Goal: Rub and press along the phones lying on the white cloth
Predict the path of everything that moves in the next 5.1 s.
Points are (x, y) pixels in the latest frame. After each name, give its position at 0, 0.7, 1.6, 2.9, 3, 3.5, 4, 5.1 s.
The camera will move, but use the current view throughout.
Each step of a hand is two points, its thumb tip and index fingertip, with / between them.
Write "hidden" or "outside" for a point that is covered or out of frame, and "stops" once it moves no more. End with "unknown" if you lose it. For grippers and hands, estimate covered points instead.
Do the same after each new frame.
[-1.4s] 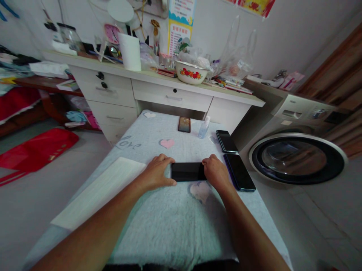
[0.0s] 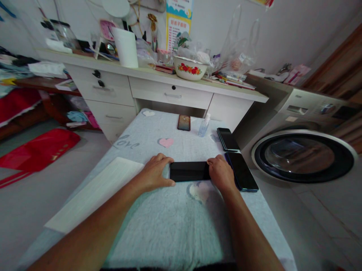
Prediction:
right hand: (212, 162)/(207, 166) (201, 165)/(197, 167) (206, 163)/(202, 166) (200, 163)/(197, 166) (199, 163)/(196, 167) (189, 171)/(184, 172) (198, 168)/(193, 169) (194, 173)/(188, 173)

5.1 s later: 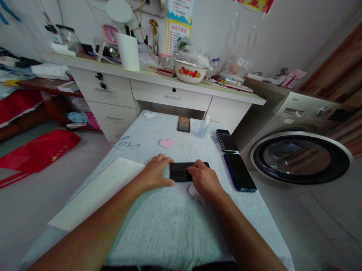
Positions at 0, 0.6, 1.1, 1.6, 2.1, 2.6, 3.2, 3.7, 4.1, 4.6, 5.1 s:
right hand: (194, 173)/(188, 173) (204, 167)/(199, 167) (206, 166)/(202, 168) (199, 171)/(194, 172) (199, 170)/(194, 171) (203, 168)/(197, 169) (205, 166)/(201, 166) (207, 166)/(201, 166) (208, 166)/(203, 166) (205, 166)/(201, 166) (204, 165)/(199, 166)

